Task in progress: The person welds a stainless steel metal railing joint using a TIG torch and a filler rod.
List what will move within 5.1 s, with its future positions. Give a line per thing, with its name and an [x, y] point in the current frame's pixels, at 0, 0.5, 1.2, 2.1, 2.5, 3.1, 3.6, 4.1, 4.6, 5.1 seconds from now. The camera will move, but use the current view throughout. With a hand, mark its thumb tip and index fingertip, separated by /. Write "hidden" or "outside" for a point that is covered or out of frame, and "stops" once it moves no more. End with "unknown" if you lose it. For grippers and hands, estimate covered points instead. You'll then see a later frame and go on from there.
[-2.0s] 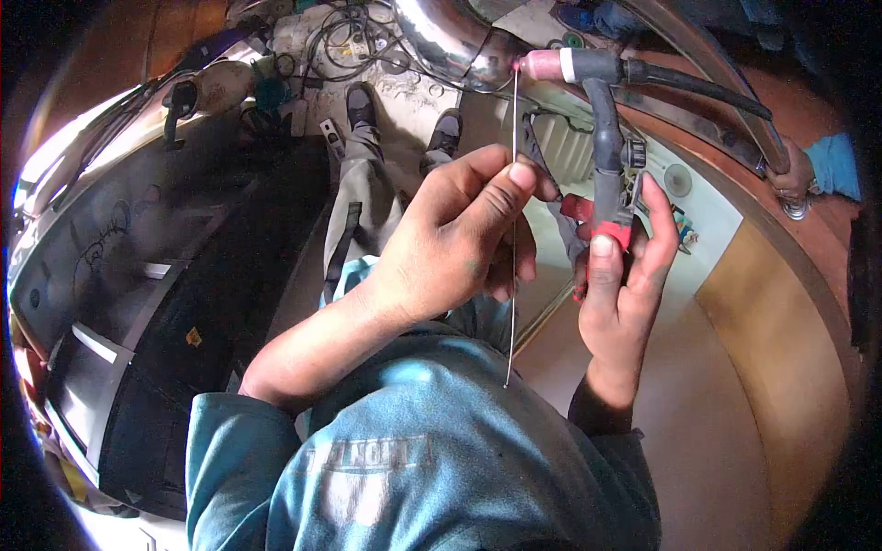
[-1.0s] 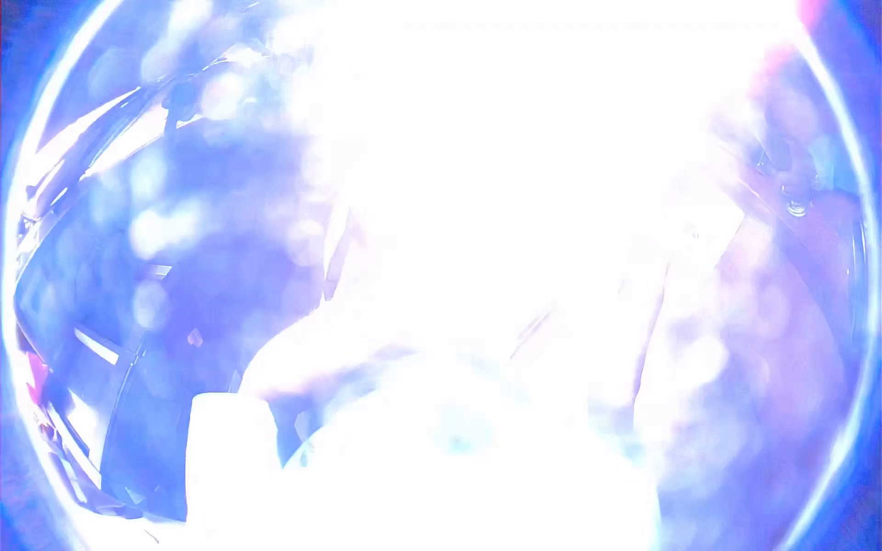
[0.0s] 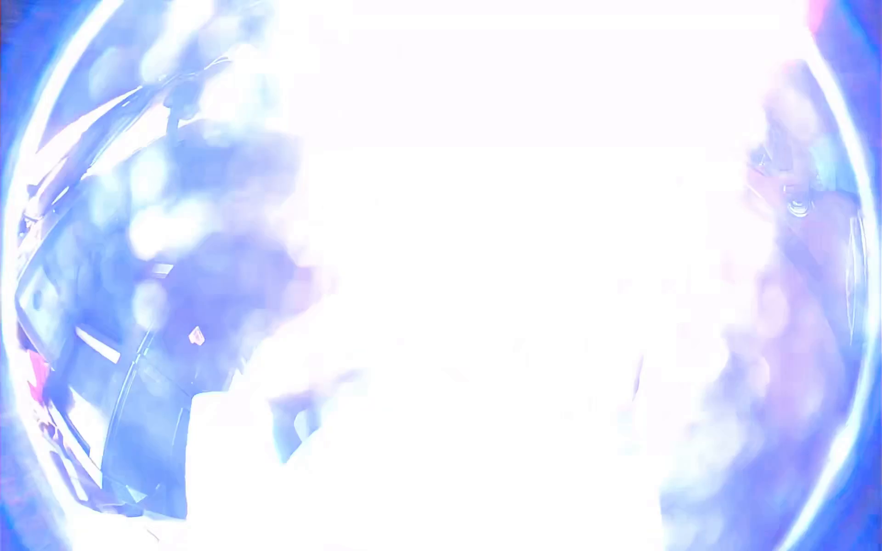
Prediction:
TIG torch with pink nozzle and red handle: [606, 148] [604, 149] [604, 153] [609, 161] [641, 170] [644, 170] [645, 172] stops
thin metal filler rod: [508, 223] [505, 222] [498, 222] [460, 246] [475, 234] [476, 232] [477, 230] [477, 228] [476, 207] hidden
left hand: [525, 157]/[542, 196] [526, 153]/[540, 189] [525, 160]/[535, 195] [496, 209]/[497, 235] [511, 203]/[510, 226] [510, 208]/[506, 230] [509, 206]/[509, 225] [512, 203]/[507, 224] [507, 193]/[508, 207] [532, 200]/[576, 185]
right hand: [602, 234]/[638, 185] [599, 235]/[637, 185] [591, 239]/[632, 191] [593, 244]/[634, 198] [626, 247]/[660, 209] [620, 242]/[664, 208] [616, 243]/[664, 212] [615, 244]/[663, 214] [605, 243]/[654, 216] [606, 242]/[657, 224]

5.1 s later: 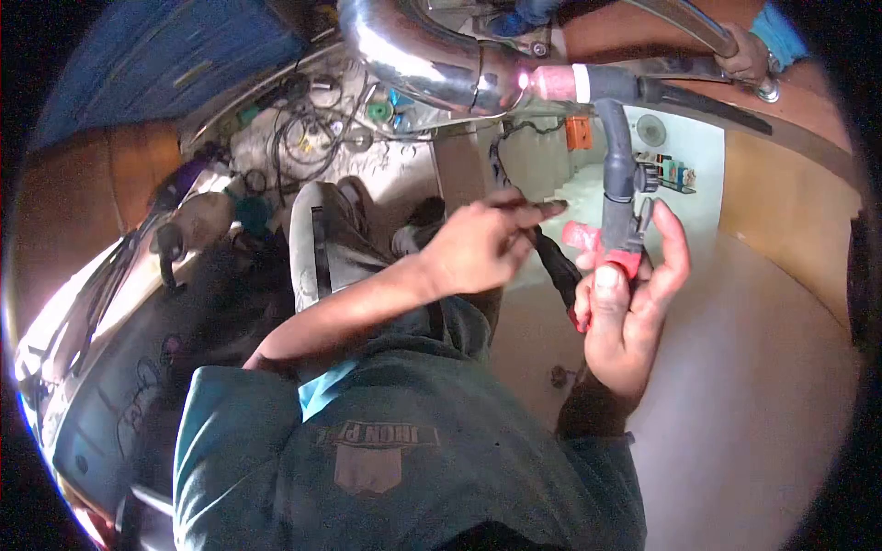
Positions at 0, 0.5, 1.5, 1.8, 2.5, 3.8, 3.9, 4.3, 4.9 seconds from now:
TIG torch with pink nozzle and red handle: [619, 171] [620, 186] [600, 189] [601, 189] [601, 187] [600, 196] stops
left hand: [521, 243]/[557, 208] [551, 325]/[575, 309] [567, 246]/[583, 279] [568, 246]/[582, 272] [570, 241]/[583, 273] [566, 252]/[575, 282] stops
right hand: [612, 261]/[656, 210] [599, 275]/[651, 224] [579, 272]/[626, 227] [577, 270]/[623, 223] [573, 273]/[622, 224] [570, 276]/[617, 229] stops

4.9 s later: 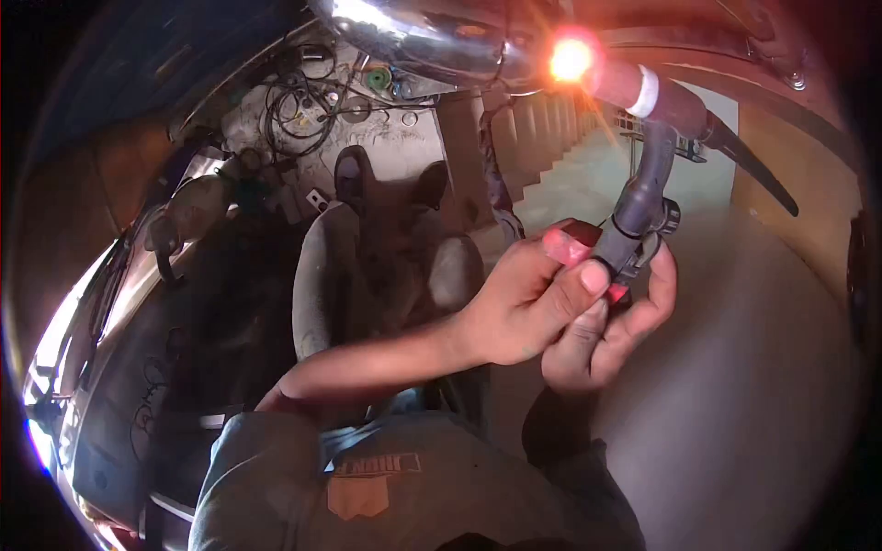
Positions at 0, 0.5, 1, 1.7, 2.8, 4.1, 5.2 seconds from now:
TIG torch with pink nozzle and red handle: [641, 201] [642, 205] [639, 209] [638, 212] [635, 216] [633, 223] [627, 227]
left hand: [598, 271]/[600, 295] [600, 274]/[597, 297] [599, 272]/[597, 299] [600, 277]/[596, 299] [592, 282]/[594, 300] [590, 285]/[595, 305] [585, 288]/[586, 301]
right hand: [594, 296]/[656, 242] [598, 296]/[653, 246] [594, 301]/[652, 245] [594, 298]/[654, 254] [585, 302]/[649, 253] [582, 308]/[647, 260] [583, 317]/[639, 258]

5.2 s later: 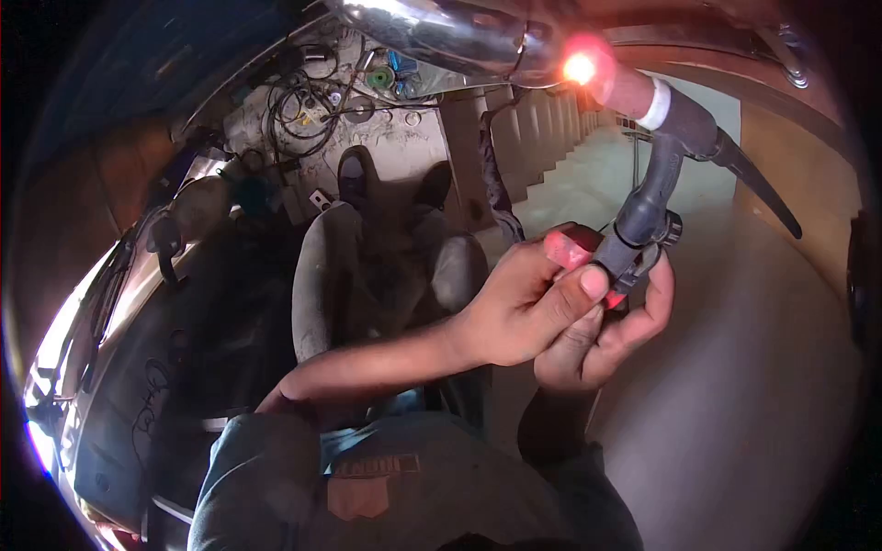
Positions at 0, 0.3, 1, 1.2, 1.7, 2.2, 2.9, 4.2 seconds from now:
TIG torch with pink nozzle and red handle: [641, 215] [639, 218] [639, 218] [639, 218] [636, 219] [634, 218] [632, 217] [625, 200]
left hand: [600, 278]/[600, 292] [598, 284]/[599, 299] [595, 286]/[592, 307] [595, 288]/[598, 305] [589, 289]/[588, 299] [589, 277]/[598, 295] [570, 278]/[581, 308] [566, 224]/[569, 248]
right hand: [599, 307]/[653, 248] [595, 304]/[657, 253] [587, 308]/[654, 258] [587, 307]/[652, 259] [584, 309]/[651, 259] [576, 315]/[641, 263] [569, 308]/[650, 270] [553, 274]/[630, 225]

